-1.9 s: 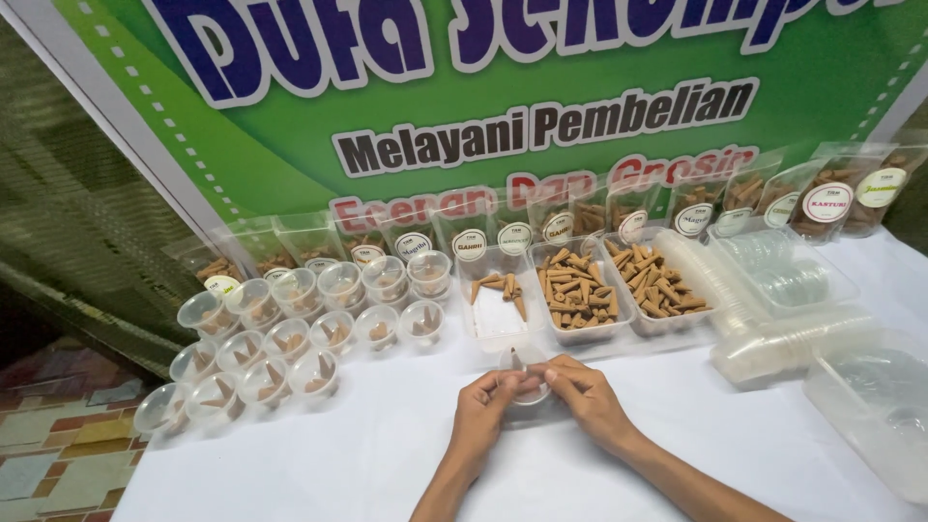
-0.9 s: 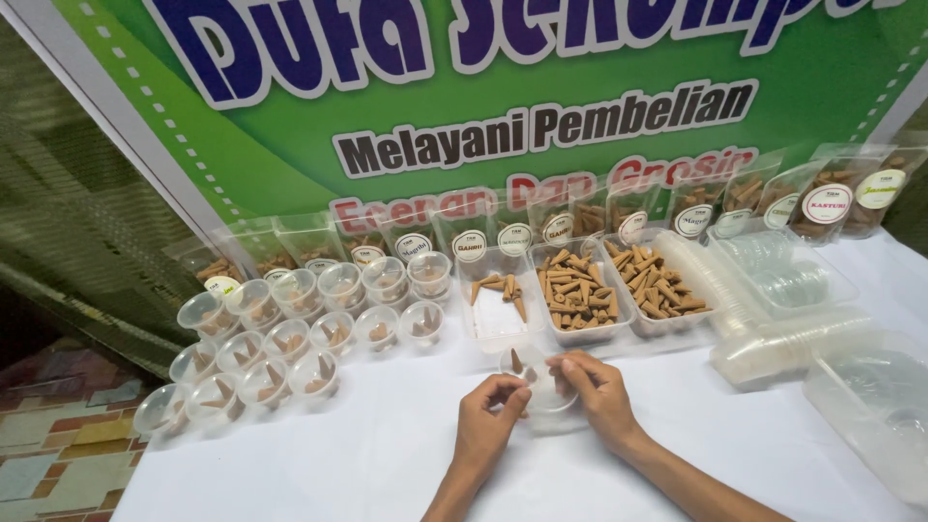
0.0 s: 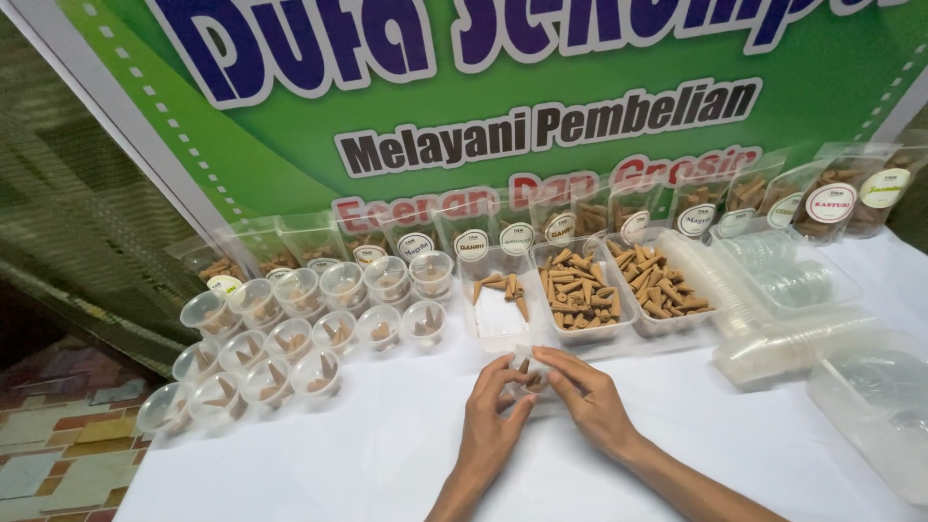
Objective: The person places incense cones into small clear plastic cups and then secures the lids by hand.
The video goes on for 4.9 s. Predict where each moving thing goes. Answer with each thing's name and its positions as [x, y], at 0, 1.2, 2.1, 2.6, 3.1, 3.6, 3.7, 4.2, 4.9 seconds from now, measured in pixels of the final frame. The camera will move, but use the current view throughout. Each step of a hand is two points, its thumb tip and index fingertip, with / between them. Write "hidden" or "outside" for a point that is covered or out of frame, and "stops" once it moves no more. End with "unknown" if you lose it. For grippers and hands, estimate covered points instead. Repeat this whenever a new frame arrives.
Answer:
round clear plastic lid: [531, 362] [533, 364] [529, 375] [528, 373] [531, 379] [528, 380] [526, 378] [529, 381] [532, 388]
left hand: [533, 398]/[529, 382] [531, 398]/[523, 368] [523, 390]/[509, 357] [515, 386]/[500, 354] [524, 388]/[513, 357] [516, 387]/[508, 355] [503, 380]/[499, 358] [524, 389]/[510, 355] [525, 391]/[513, 356]
right hand: [549, 374]/[534, 354] [541, 388]/[548, 339] [538, 399]/[521, 368] [546, 394]/[530, 362] [540, 402]/[519, 372] [550, 388]/[524, 365] [548, 397]/[533, 366] [541, 403]/[519, 370] [556, 378]/[524, 367]

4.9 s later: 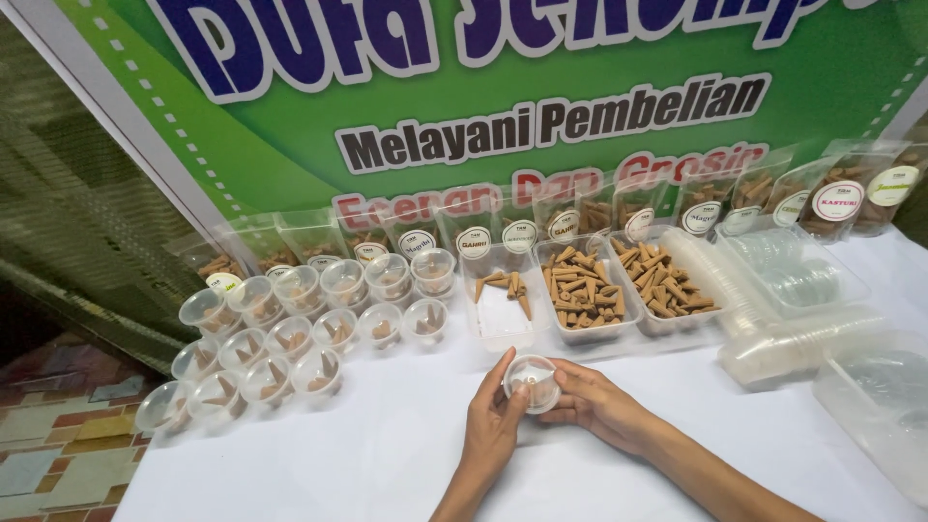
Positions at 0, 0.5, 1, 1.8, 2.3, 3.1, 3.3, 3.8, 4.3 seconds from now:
small clear plastic cup with incense cones: [532, 389] [529, 386] [531, 391] [528, 389] [516, 386] [371, 378] [368, 376] [362, 369] [362, 369]
round clear plastic lid: [532, 383] [529, 378] [531, 385] [528, 383] [516, 378] [369, 371] [367, 369] [360, 363] [360, 363]
left hand: [525, 386]/[513, 351] [529, 386]/[513, 356] [522, 386]/[519, 358] [520, 384]/[517, 357] [509, 379]/[504, 352] [366, 404]/[361, 382] [363, 409]/[358, 382] [362, 406]/[355, 379] [386, 413]/[380, 391]
right hand: [556, 373]/[524, 362] [539, 402]/[518, 365] [553, 378]/[524, 369] [545, 391]/[517, 376] [534, 400]/[531, 365] [384, 395]/[378, 369] [386, 399]/[378, 362] [384, 400]/[378, 356] [401, 402]/[393, 365]

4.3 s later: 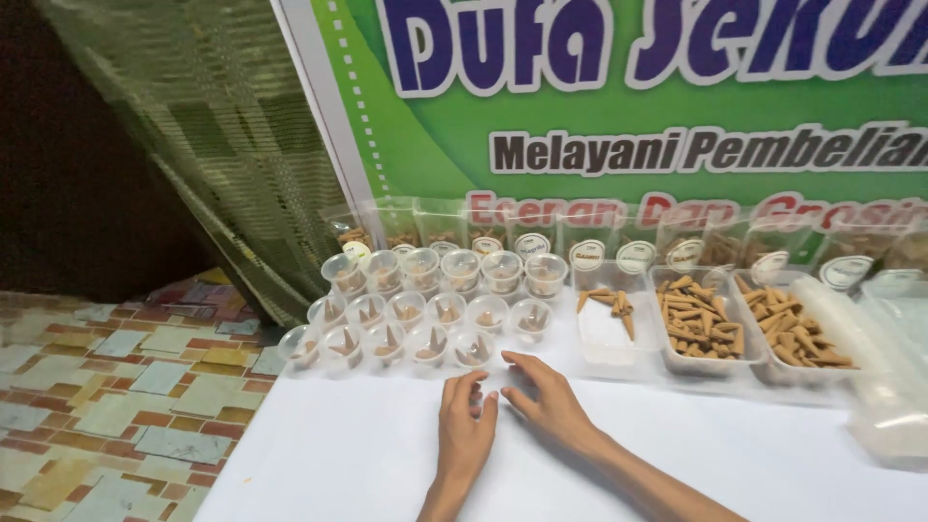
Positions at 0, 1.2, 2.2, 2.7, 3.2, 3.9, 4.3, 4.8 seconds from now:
small clear plastic cup: hidden [914, 433] [695, 414] [621, 388] [615, 386] stops
left hand: [492, 397]/[489, 376] [921, 444]/[910, 407] [695, 429]/[677, 377] [626, 414]/[605, 360] [623, 412]/[598, 359] stops
right hand: [506, 391]/[503, 355] [905, 475]/outside [724, 410]/[712, 393] [648, 389]/[640, 388] [641, 388]/[635, 387] [615, 303]/[617, 308] [602, 297]/[599, 292] [600, 292]/[604, 291]

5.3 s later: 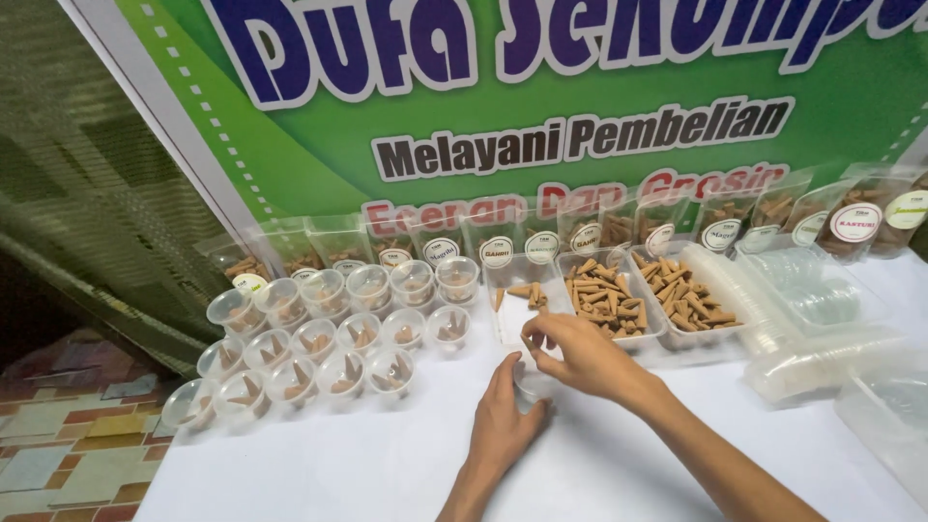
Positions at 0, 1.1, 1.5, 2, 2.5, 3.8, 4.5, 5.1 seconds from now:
brown incense cone: [534, 345] [530, 383] stops
brown incense cone: [499, 299] [499, 299] [499, 299] [498, 303] [517, 289] [514, 292] [524, 311] [534, 329]
right hand: [535, 352]/[529, 346] [540, 366]/[535, 362] [518, 318]/[510, 310] [504, 292]/[503, 296] [521, 300]/[521, 296] [560, 347]/[554, 339] [515, 292]/[514, 292] [540, 329]/[534, 330]

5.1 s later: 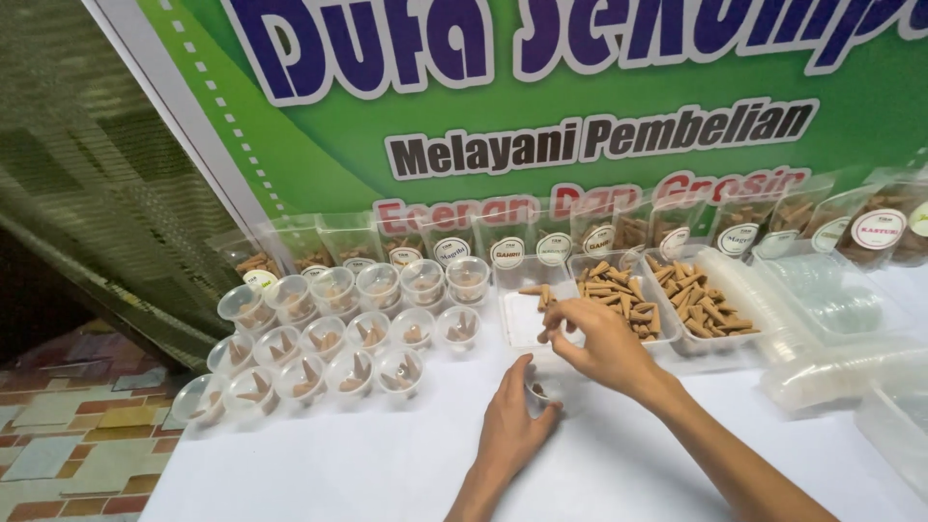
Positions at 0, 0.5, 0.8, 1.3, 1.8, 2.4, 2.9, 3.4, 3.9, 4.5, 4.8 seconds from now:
brown incense cone: [548, 332] [548, 383] stops
brown incense cone: [529, 291] [529, 291] [529, 291] [529, 291] [529, 291] [541, 304] [553, 317] [545, 379] [551, 389] stops
right hand: [554, 333]/[548, 334] [553, 381]/[554, 379] [550, 382]/[556, 382] [564, 363]/[559, 357] [543, 298]/[526, 289] [525, 285]/[526, 292] [552, 359]/[549, 349] [557, 383]/[552, 385] [556, 380]/[554, 367] [566, 396]/[562, 363] [567, 395]/[564, 359]

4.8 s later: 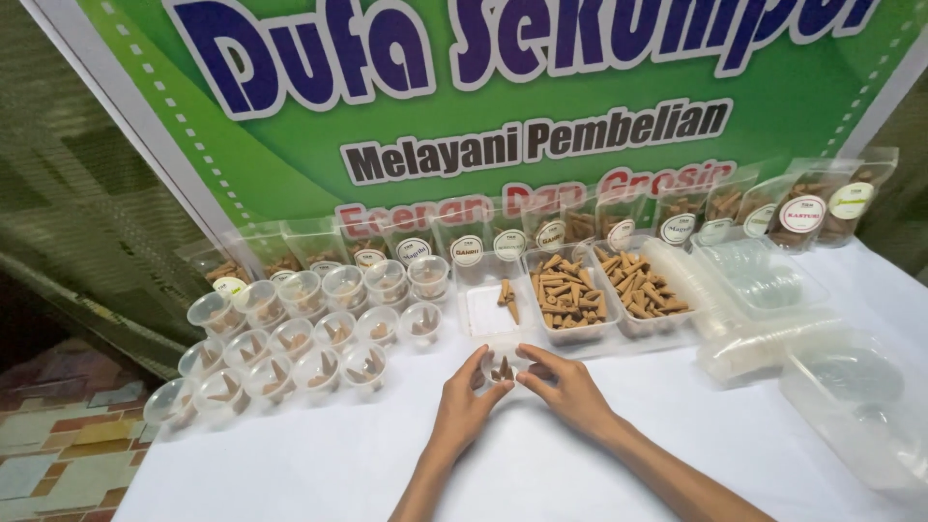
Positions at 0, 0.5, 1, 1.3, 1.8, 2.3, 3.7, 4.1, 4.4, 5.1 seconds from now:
small clear plastic cup: [502, 368] [692, 421] [810, 463] [803, 462] [803, 459] [807, 459] stops
brown incense cone: [496, 374] [677, 420] [794, 457] [790, 457] [788, 455] [791, 456] stops
brown incense cone: [505, 367] [696, 420] [822, 465] [816, 462] stops
brown incense cone: [509, 374] [698, 432] [824, 477] [818, 477] stops
clear plastic tub of lids: [861, 406] [861, 406] [861, 406] [861, 406] [861, 406] [861, 406] [841, 417] [846, 423] [862, 419] [864, 414]
left hand: [511, 382]/[485, 346] [700, 441]/[685, 393] [827, 489]/[810, 436] [815, 488]/[804, 435] [813, 487]/[791, 427] [814, 489]/[793, 427] [819, 487]/[796, 424] [818, 485]/[796, 424] [821, 486]/[794, 423] [821, 488]/[802, 428]
right hand: [521, 379]/[519, 347] [719, 447]/[720, 409] [828, 520]/[851, 466] [925, 456]/[925, 439] [909, 421]/[864, 387] [910, 432]/[860, 388] [889, 404]/[879, 372] [893, 418]/[861, 376] [921, 390]/[878, 381] [852, 425]/[834, 417]

